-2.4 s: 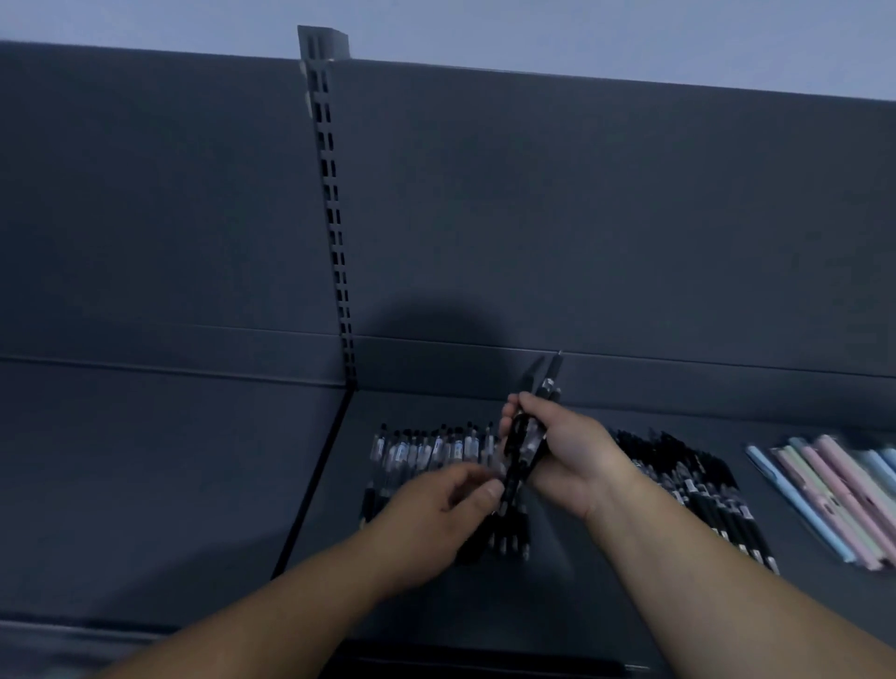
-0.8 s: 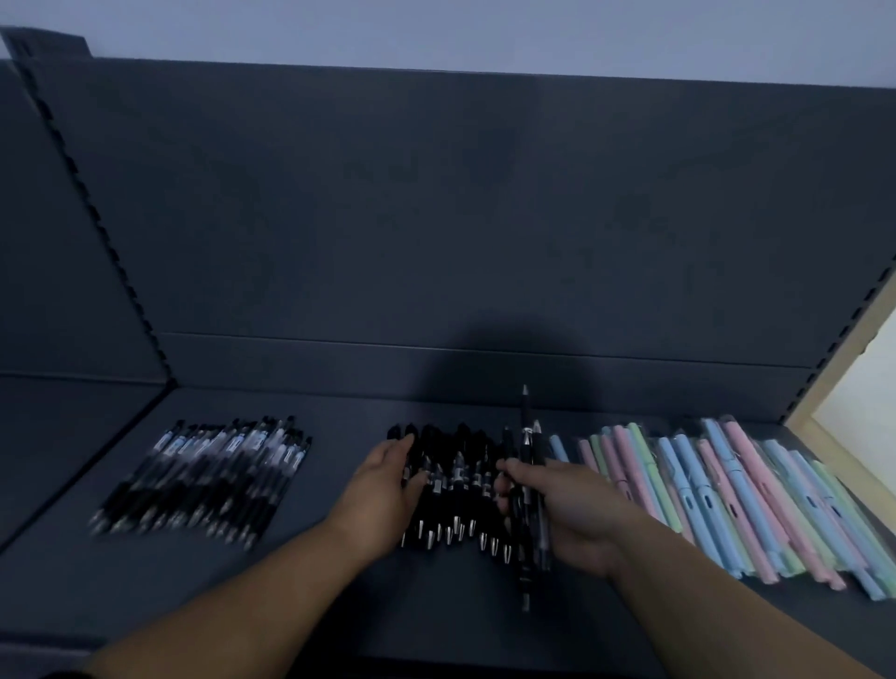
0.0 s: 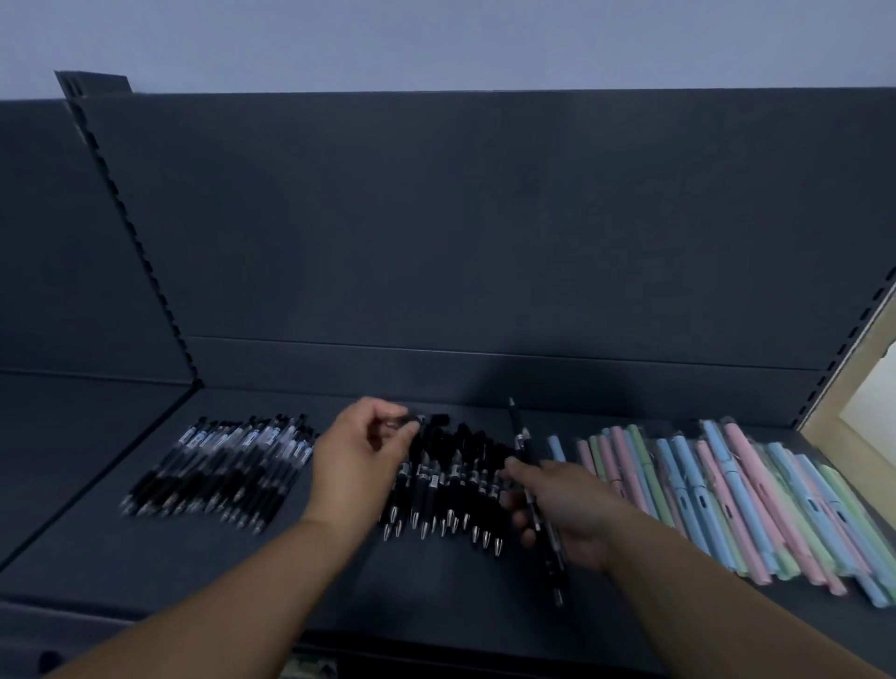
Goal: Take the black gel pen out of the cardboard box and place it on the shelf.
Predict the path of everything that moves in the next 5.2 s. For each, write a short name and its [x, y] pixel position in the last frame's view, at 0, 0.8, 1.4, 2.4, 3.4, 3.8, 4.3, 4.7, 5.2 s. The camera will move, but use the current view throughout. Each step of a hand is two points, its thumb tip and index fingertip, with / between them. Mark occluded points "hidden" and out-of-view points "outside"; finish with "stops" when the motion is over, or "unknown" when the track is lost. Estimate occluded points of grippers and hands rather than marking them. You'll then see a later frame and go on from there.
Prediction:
bunch of black gel pens: [538, 507] [527, 510] [535, 471] [457, 480] hidden hidden hidden hidden hidden
clear-barrel gel pen: hidden hidden hidden [481, 457] [277, 409] [249, 452] hidden hidden hidden
left hand: [412, 422]/[405, 418] [436, 450]/[442, 397] [399, 437]/[401, 430] [428, 468]/[406, 435] [280, 405]/[281, 422] [247, 437]/[254, 417] [241, 439]/[261, 418] [176, 482]/[182, 454] outside
right hand: [502, 459]/[495, 478] [491, 493]/[481, 498] [508, 465]/[507, 479] [496, 483]/[455, 478] [370, 471]/[351, 451] [291, 482]/[291, 444] [278, 481]/[282, 448] [275, 492]/[279, 453] outside

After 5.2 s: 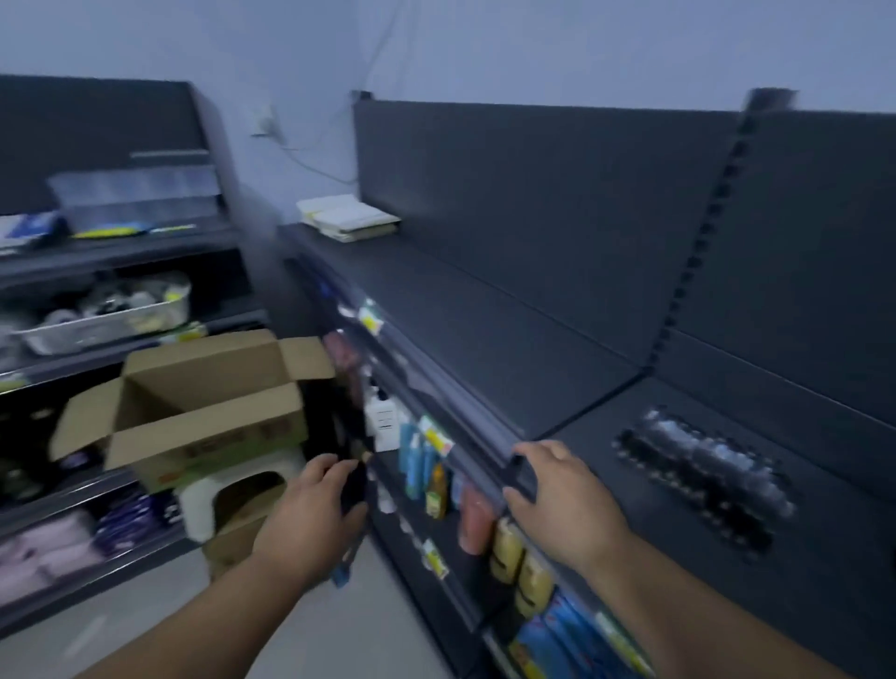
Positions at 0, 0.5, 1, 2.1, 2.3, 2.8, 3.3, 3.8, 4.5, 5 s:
pastel green pen: hidden hidden hidden hidden hidden [181, 427] [187, 438] [188, 424] [236, 350] [426, 518]
small bunch of black gel pens: hidden hidden hidden [210, 412] [210, 415] [208, 408] [215, 400] [228, 399] [271, 335] [485, 541]
clear gel pen with black grip: hidden hidden hidden hidden hidden hidden hidden hidden [243, 319] [454, 463]
left hand: [369, 498]/[356, 452] outside [94, 434]/[84, 417] [171, 425]/[165, 431] [179, 423]/[171, 429] [184, 427]/[192, 420] [188, 416]/[196, 422] [189, 409]/[195, 409] [246, 326]/[256, 323] [457, 483]/[477, 486]
right hand: [503, 478]/[512, 436] [212, 528]/[237, 490] [209, 389]/[212, 373] [217, 414]/[232, 402] [219, 415]/[229, 408] [215, 410]/[216, 413] [224, 397]/[221, 404] [234, 397]/[232, 404] [272, 334]/[265, 334] [483, 503]/[466, 531]

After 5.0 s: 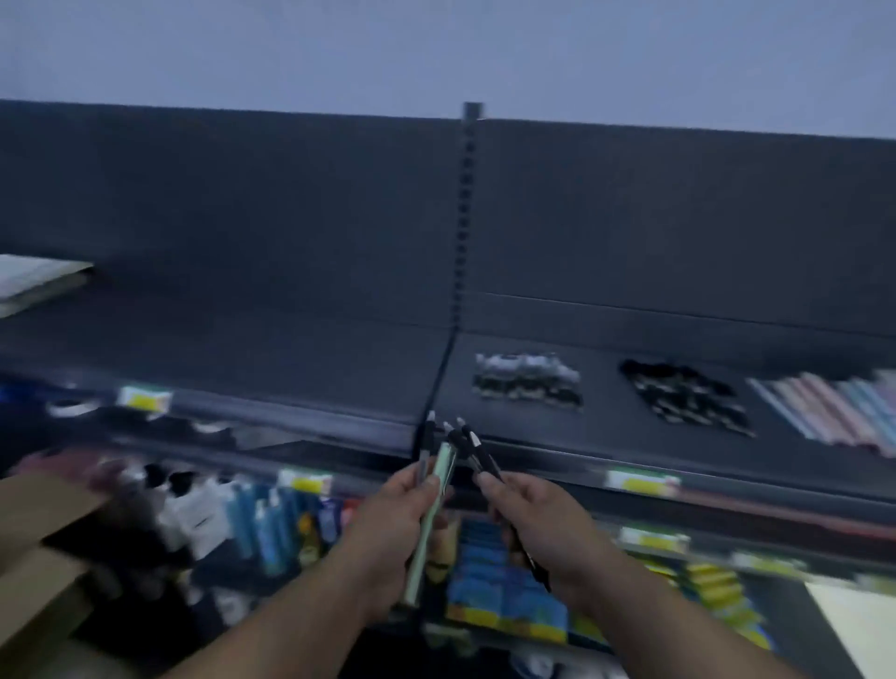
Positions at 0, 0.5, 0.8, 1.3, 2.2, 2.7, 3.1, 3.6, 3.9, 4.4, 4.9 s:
pastel green pen: [427, 525] [632, 485] [585, 408] [571, 379] [587, 372] [512, 321] [522, 346] [483, 344] [503, 365] [508, 354] [576, 362]
small bunch of black gel pens: [500, 497] [676, 441] [616, 371] [588, 348] [598, 344] [579, 342] [582, 348] [582, 359] [583, 349] [629, 351] [648, 386]
clear gel pen with black grip: [423, 462] [641, 422] [592, 360] [540, 325] [532, 358] hidden hidden hidden hidden hidden hidden
left hand: [437, 476]/[453, 467] [648, 447]/[665, 443] [597, 381]/[612, 374] [566, 326]/[539, 312] [544, 339]/[534, 344] [531, 311]/[529, 318] [546, 342]/[546, 344] [493, 342]/[493, 348] [511, 368]/[505, 369] [526, 355]/[508, 357] [582, 361]/[585, 357]
right hand: [479, 472]/[480, 502] [647, 443]/[647, 458] [593, 371]/[594, 380] [570, 345]/[576, 352] [579, 341]/[580, 344] [574, 350]/[569, 356] [572, 355]/[570, 364] [566, 340]/[559, 353] [571, 329]/[565, 336] [616, 355]/[607, 341] [636, 381]/[618, 381]

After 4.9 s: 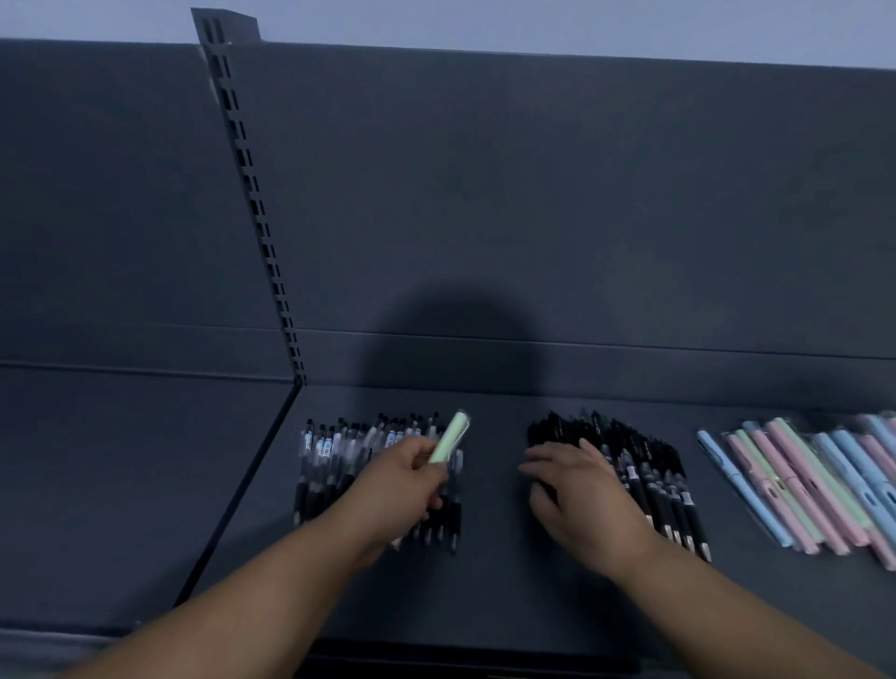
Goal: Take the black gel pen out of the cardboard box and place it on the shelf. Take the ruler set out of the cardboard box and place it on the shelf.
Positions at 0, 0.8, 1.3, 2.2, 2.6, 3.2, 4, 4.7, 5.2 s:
pastel green pen: [437, 459] [779, 502] [753, 474] hidden hidden hidden hidden hidden hidden
left hand: [444, 461]/[453, 446] [701, 512]/[685, 446] [746, 506]/[679, 450] outside unknown
right hand: [529, 484]/[509, 468] [769, 438]/[762, 452] [743, 479]/[717, 462] outside outside outside outside outside outside

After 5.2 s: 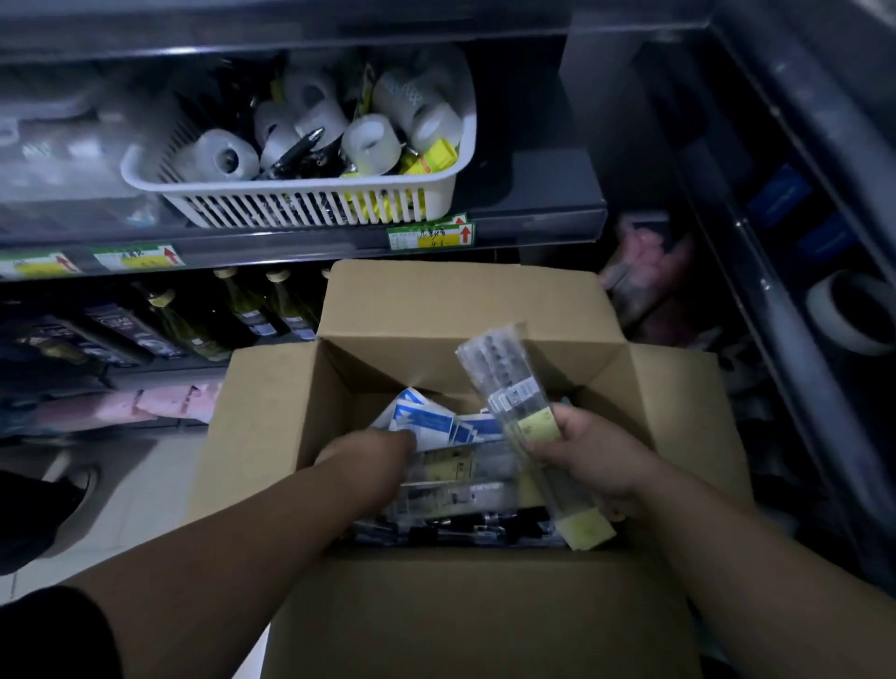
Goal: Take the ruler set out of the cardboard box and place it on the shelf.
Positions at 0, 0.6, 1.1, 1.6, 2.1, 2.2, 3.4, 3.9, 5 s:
clear ruler set with yellow label: [535, 434] [891, 433] hidden hidden hidden hidden hidden hidden hidden
second clear ruler set with yellow label: [455, 465] [795, 329] hidden hidden hidden hidden hidden hidden hidden
left hand: [396, 470]/[406, 448] [590, 400]/[590, 366] unknown
right hand: [523, 446]/[511, 424] [818, 379]/[795, 342] unknown

